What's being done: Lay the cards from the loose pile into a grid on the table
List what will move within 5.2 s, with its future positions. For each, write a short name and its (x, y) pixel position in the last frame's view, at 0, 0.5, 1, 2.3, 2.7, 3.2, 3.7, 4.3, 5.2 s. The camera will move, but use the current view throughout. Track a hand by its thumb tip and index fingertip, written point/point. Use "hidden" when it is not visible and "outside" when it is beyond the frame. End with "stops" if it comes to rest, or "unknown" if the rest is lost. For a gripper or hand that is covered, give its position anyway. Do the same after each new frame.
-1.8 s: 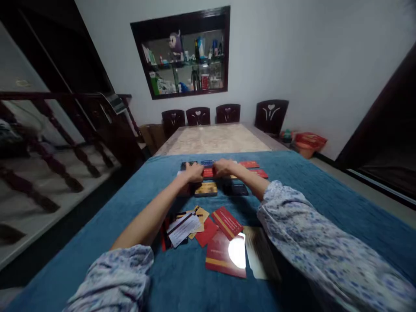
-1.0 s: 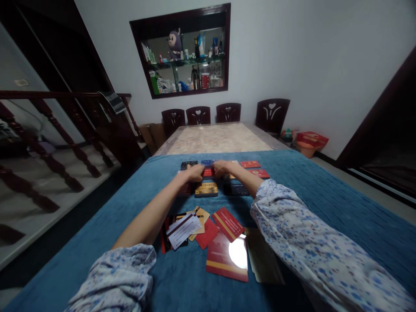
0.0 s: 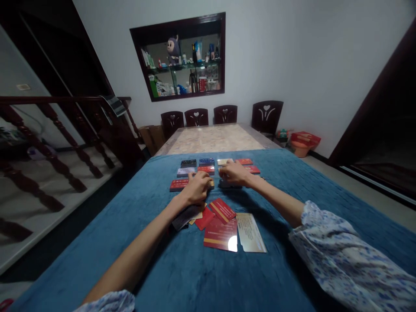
black card with cream back: (250, 232) (250, 232) (257, 233) (255, 231) (257, 226) (251, 215) (248, 211) (248, 208) (253, 196)
left hand: (205, 187)/(212, 184) (243, 222)/(243, 220) (276, 260)/(260, 237) (260, 256)/(255, 247) (253, 233)/(253, 237) (239, 218)/(248, 218) (234, 215)/(244, 207) (231, 214)/(241, 202) (237, 203)/(244, 186)
right hand: (225, 177)/(222, 178) (245, 199)/(242, 201) (257, 210)/(249, 209) (267, 222)/(252, 225) (260, 218)/(259, 224) (259, 215)/(255, 215) (258, 209)/(248, 201) (257, 214)/(248, 199) (258, 202)/(254, 185)

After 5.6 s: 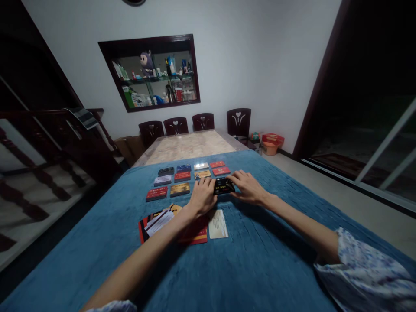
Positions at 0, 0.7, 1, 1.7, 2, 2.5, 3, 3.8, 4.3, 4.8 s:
black card with cream back: (224, 185) (228, 178) (229, 178) (228, 179) (226, 181) (224, 182) stops
red card with gold stripe: (197, 211) (197, 211) (197, 211) (197, 211) (197, 211) (197, 211) (196, 210) (193, 213) (196, 203) (196, 203)
left hand: (215, 195)/(217, 183) (219, 186)/(220, 180) (218, 186)/(220, 182) (219, 188)/(221, 180) (213, 188)/(217, 182) (191, 205)/(198, 206) (183, 214)/(194, 213) (184, 213)/(195, 212) (184, 204)/(195, 200) (184, 205)/(196, 197)
right hand: (232, 192)/(226, 180) (234, 184)/(230, 176) (235, 185)/(230, 179) (235, 186)/(230, 181) (236, 186)/(228, 176) (222, 191)/(217, 189) (198, 219)/(201, 210) (200, 219)/(203, 214) (205, 198)/(204, 200) (206, 198)/(202, 200)

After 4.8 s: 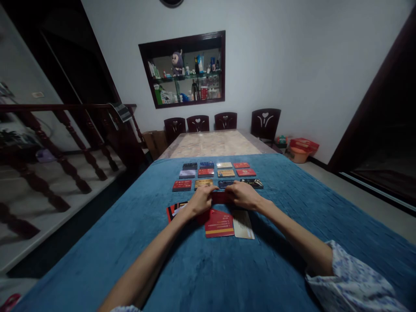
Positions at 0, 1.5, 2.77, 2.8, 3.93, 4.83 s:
red card with gold stripe: (220, 198) (218, 193) (207, 169) (207, 169) (206, 173) (205, 173)
left hand: (208, 198)/(220, 192) (212, 200)/(215, 188) (200, 175)/(202, 170) (200, 175)/(202, 170) (198, 177)/(203, 174) (193, 178)/(198, 175)
right hand: (230, 195)/(226, 196) (226, 201)/(222, 186) (213, 174)/(212, 168) (213, 174)/(212, 168) (211, 179)/(210, 172) (209, 174)/(208, 174)

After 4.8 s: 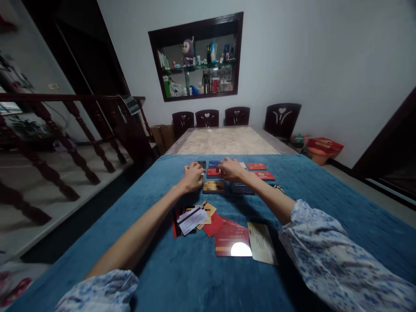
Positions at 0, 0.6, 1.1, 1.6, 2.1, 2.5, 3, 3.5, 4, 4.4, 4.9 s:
lavender card with magnetic stripe: (192, 219) (192, 219) (188, 225) (189, 225) (189, 221) (189, 214) (189, 210) (191, 211) (187, 216) (187, 214) (188, 211)
left hand: (201, 178)/(206, 175) (190, 205)/(195, 203) (192, 231)/(189, 223) (188, 232)/(189, 223) (184, 220)/(184, 225) (180, 210)/(185, 214) (185, 209)/(191, 208) (177, 207)/(185, 202) (180, 210)/(185, 209) (178, 212)/(186, 205) (179, 210)/(186, 200)
right hand: (220, 174)/(218, 174) (205, 203)/(202, 201) (201, 226)/(195, 214) (202, 225)/(196, 215) (203, 221)/(196, 212) (206, 211)/(205, 210) (200, 202)/(200, 204) (199, 202)/(196, 200) (200, 207)/(192, 202) (204, 207)/(193, 202) (202, 212)/(193, 198)

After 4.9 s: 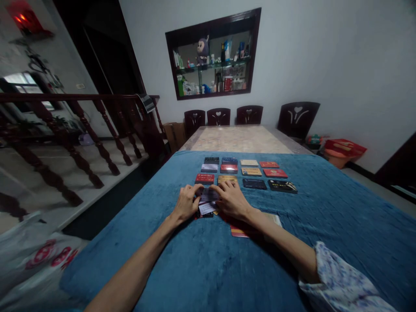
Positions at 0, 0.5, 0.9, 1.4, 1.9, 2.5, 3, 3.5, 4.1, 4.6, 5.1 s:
lavender card with magnetic stripe: (209, 196) (210, 191) (209, 185) (209, 167) (210, 162) (211, 164) (210, 163) (210, 163) (212, 166) stops
left hand: (198, 197)/(204, 189) (201, 199)/(206, 184) (199, 192)/(206, 179) (201, 176)/(206, 169) (203, 169)/(207, 165) (203, 171)/(207, 168) (202, 171)/(207, 169) (202, 171)/(208, 166) (206, 169)/(210, 164) (212, 176)/(217, 174) (230, 200)/(235, 197)
right hand: (218, 200)/(210, 187) (220, 196)/(212, 183) (215, 193)/(214, 181) (216, 176)/(216, 169) (217, 169)/(216, 166) (217, 170)/(217, 167) (218, 171)/(216, 168) (219, 171)/(216, 167) (221, 165)/(220, 164) (228, 171)/(228, 174) (249, 196)/(248, 198)

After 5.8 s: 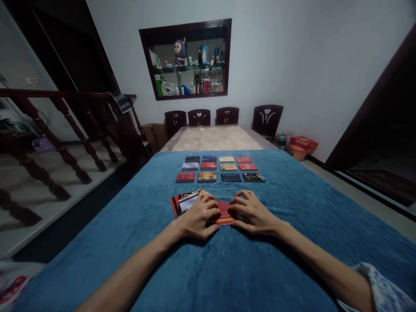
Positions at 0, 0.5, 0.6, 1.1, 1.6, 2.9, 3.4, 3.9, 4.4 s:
dark red card with gold stripe: (224, 214) (224, 213) (224, 211) (224, 208) (223, 205) (223, 199) (223, 200) (222, 197) (203, 184)
left hand: (218, 228)/(222, 219) (218, 225)/(220, 221) (218, 221)/(220, 221) (212, 206)/(222, 200) (209, 211)/(220, 198) (209, 206)/(219, 190) (211, 207)/(219, 191) (209, 204)/(214, 189) (193, 193)/(198, 177)
right hand: (230, 222)/(228, 213) (231, 222)/(229, 215) (231, 219)/(230, 215) (235, 203)/(227, 200) (233, 207)/(225, 198) (234, 202)/(227, 188) (232, 203)/(227, 190) (232, 201)/(226, 188) (212, 191)/(208, 177)

